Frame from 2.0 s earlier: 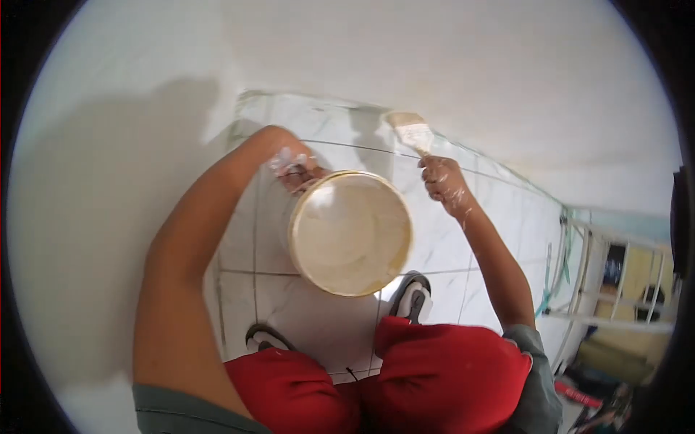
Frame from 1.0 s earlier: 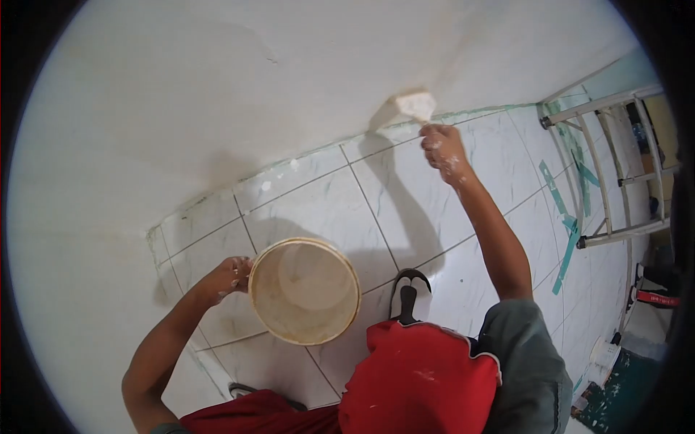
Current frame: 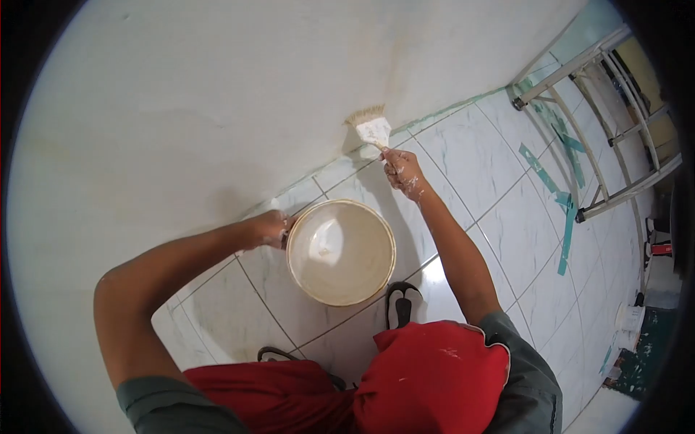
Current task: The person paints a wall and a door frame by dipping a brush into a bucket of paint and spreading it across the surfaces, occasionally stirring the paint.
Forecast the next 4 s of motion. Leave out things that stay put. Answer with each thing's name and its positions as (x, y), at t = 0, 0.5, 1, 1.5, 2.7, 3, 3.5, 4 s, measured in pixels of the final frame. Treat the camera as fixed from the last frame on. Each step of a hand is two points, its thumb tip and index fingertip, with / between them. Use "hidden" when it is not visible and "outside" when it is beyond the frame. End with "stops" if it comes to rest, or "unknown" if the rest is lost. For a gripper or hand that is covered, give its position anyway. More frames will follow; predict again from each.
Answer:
wide paint brush: (374, 130) (367, 141) (369, 132) (366, 141) (416, 96) outside (350, 252) (338, 268)
cream plastic paint bucket: (341, 252) (347, 244) stops
left hand: (304, 224)/(303, 232) (317, 203)/(312, 218) (316, 204)/(311, 217) (316, 204)/(313, 219) (316, 211)/(315, 218) (315, 207)/(307, 219) (314, 211)/(307, 216) (308, 228)/(308, 228)
right hand: (386, 150)/(383, 162) (374, 159)/(371, 171) (380, 150)/(380, 164) (376, 162)/(372, 174) (424, 117)/(423, 135) outside (394, 229)/(406, 219) (363, 251)/(365, 252)

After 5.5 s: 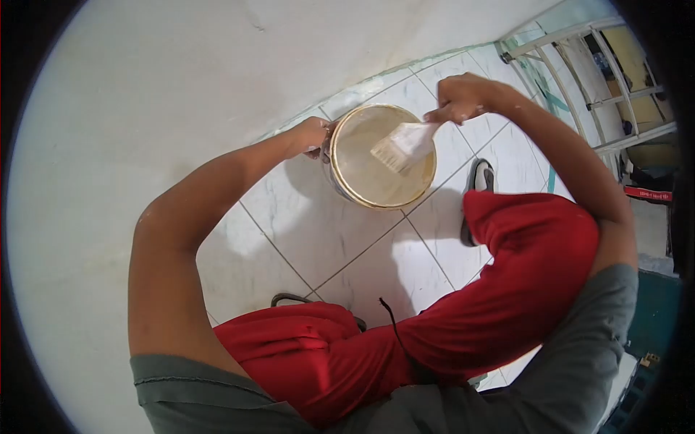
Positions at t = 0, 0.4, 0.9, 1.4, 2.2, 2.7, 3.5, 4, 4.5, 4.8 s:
wide paint brush: (409, 142) (420, 151) (463, 75) (487, 12) outside (455, 7) (446, 11) outside (427, 39) (423, 62)
cream plastic paint bucket: (381, 156) (393, 149) (434, 102) (444, 95) (428, 104) (439, 98) (435, 103) (441, 145) stops
left hand: (339, 139)/(339, 141) (336, 138)/(349, 137) (378, 95)/(381, 111) (376, 62)/(382, 103) (383, 65)/(375, 105) (397, 64)/(388, 109) (398, 75)/(384, 118) (413, 118)/(390, 145) (432, 102)/(414, 114) (467, 83)/(453, 97)
right hand: (437, 120)/(468, 124) (431, 127)/(442, 112) (488, 63)/(496, 62) (516, 41)/(517, 54) outside (491, 39)/(484, 19) (482, 51)/(475, 25) (505, 25)/(496, 9) (461, 66)/(453, 48) (451, 74)/(441, 61)

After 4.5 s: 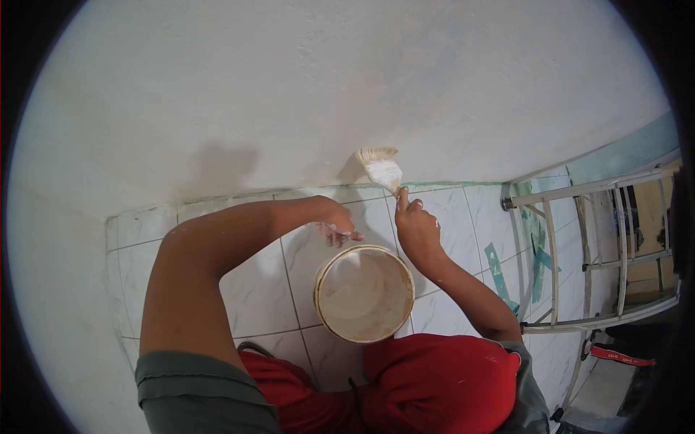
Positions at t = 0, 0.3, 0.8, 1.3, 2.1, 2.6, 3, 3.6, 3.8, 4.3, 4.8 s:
wide paint brush: (384, 174) (374, 196) (398, 180) (363, 190) (369, 199) (378, 199) (378, 186) (366, 198) (385, 185) (489, 150) (457, 166)
left hand: (363, 241)/(344, 245) (399, 240)/(381, 247) (357, 230)/(325, 247) (362, 227)/(325, 243) (327, 204)/(292, 222) (326, 210)/(291, 229) (328, 210)/(295, 227) (326, 211)/(292, 228) (329, 212)/(294, 230) (324, 208)/(291, 226) (328, 211)/(295, 224)
right hand: (409, 215)/(410, 192) (399, 219)/(396, 201) (419, 221)/(419, 199) (388, 213)/(387, 202) (382, 216)/(378, 224) (393, 217)/(391, 226) (384, 212)/(383, 219) (373, 217)/(372, 222) (393, 209)/(391, 215) (488, 185)/(481, 194) (465, 196)/(459, 203)

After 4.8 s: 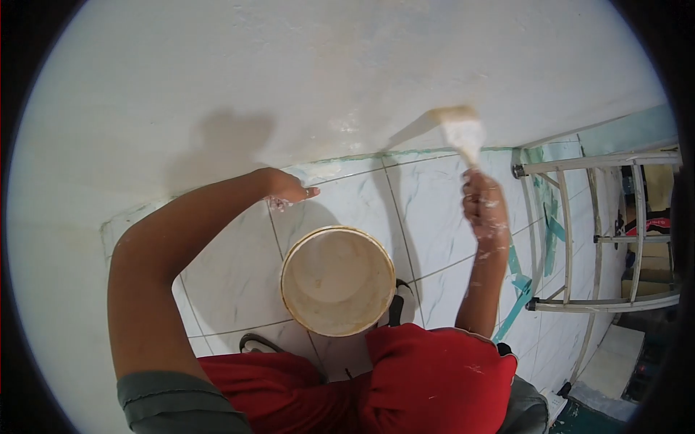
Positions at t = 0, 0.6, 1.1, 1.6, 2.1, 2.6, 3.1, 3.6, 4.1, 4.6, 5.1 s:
wide paint brush: (465, 135) (458, 136) (440, 143) (444, 147) (455, 137) (484, 120) (444, 179) (345, 280) (328, 284) (327, 285) (391, 272)
left hand: (319, 191)/(284, 208) (313, 195)/(288, 192) (308, 195)/(290, 189) (355, 183)/(329, 182) (341, 192)/(325, 184) (323, 190)/(296, 184) (315, 200)/(291, 193) unknown
right hand: (475, 169)/(468, 178) (468, 171)/(462, 181) (449, 172)/(444, 186) (454, 175)/(450, 191) (463, 169)/(455, 181) (488, 159)/(479, 176) (468, 210)/(456, 224) (384, 285)/(381, 279) (355, 287)/(355, 286) (355, 287)/(355, 288) (433, 269)/(429, 257)

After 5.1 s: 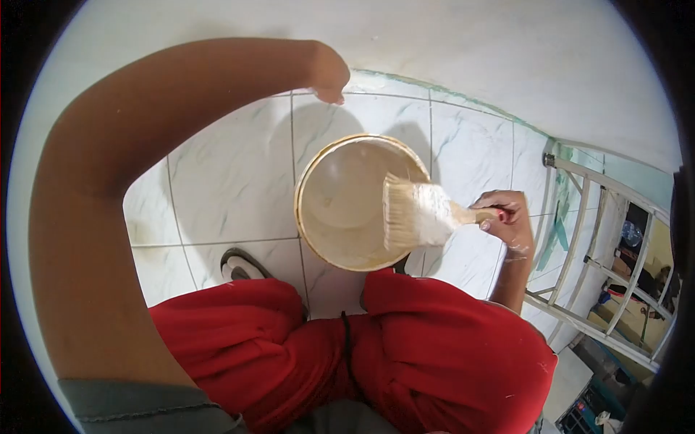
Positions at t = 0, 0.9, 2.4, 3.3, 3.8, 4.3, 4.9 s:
wide paint brush: (430, 214) (507, 135) (524, 111) (490, 115) (535, 88) (573, 81) (537, 96)
left hand: (344, 104)/(319, 87) (338, 104)/(315, 86) (349, 111)/(325, 91) (347, 105)/(324, 89) (341, 106)/(321, 88) (386, 105)/(357, 92) (425, 160)/(404, 153)
right hand: (480, 226)/(477, 210) (513, 177)/(497, 186) (527, 145)/(514, 154) (494, 138)/(480, 150) (533, 132)/(509, 138) (574, 136)/(549, 148) (543, 138)/(524, 154)

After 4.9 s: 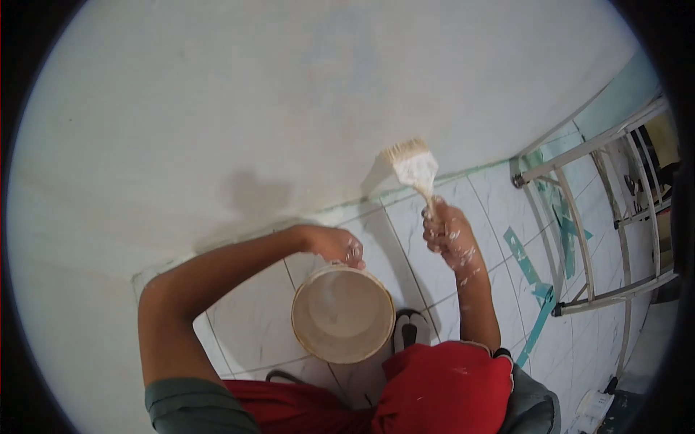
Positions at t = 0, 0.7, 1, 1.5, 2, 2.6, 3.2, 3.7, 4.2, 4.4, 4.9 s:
wide paint brush: (416, 170) (412, 176) (413, 175) (404, 172) (389, 200) (382, 182) (382, 176) (389, 147) (378, 158) (382, 154) (352, 189)
cream plastic paint bucket: (343, 314) (342, 310) (342, 301) (329, 307) (323, 310) stops
left hand: (363, 267)/(355, 267) (360, 272)/(347, 264) (357, 258)/(344, 252) (324, 260)/(309, 260) (332, 244)/(308, 254) (307, 246)/(298, 245) (299, 252)/(292, 250) (304, 252)/(285, 250) (313, 253)/(292, 251) stops
right hand: (440, 197)/(430, 221) (438, 201)/(431, 226) (436, 200)/(430, 222) (427, 195)/(420, 219) (405, 214)/(399, 232) (405, 206)/(397, 229) (406, 201)/(398, 227) (415, 187)/(405, 219) (399, 192)/(391, 222) (399, 203)/(390, 225) (369, 223)/(375, 221)

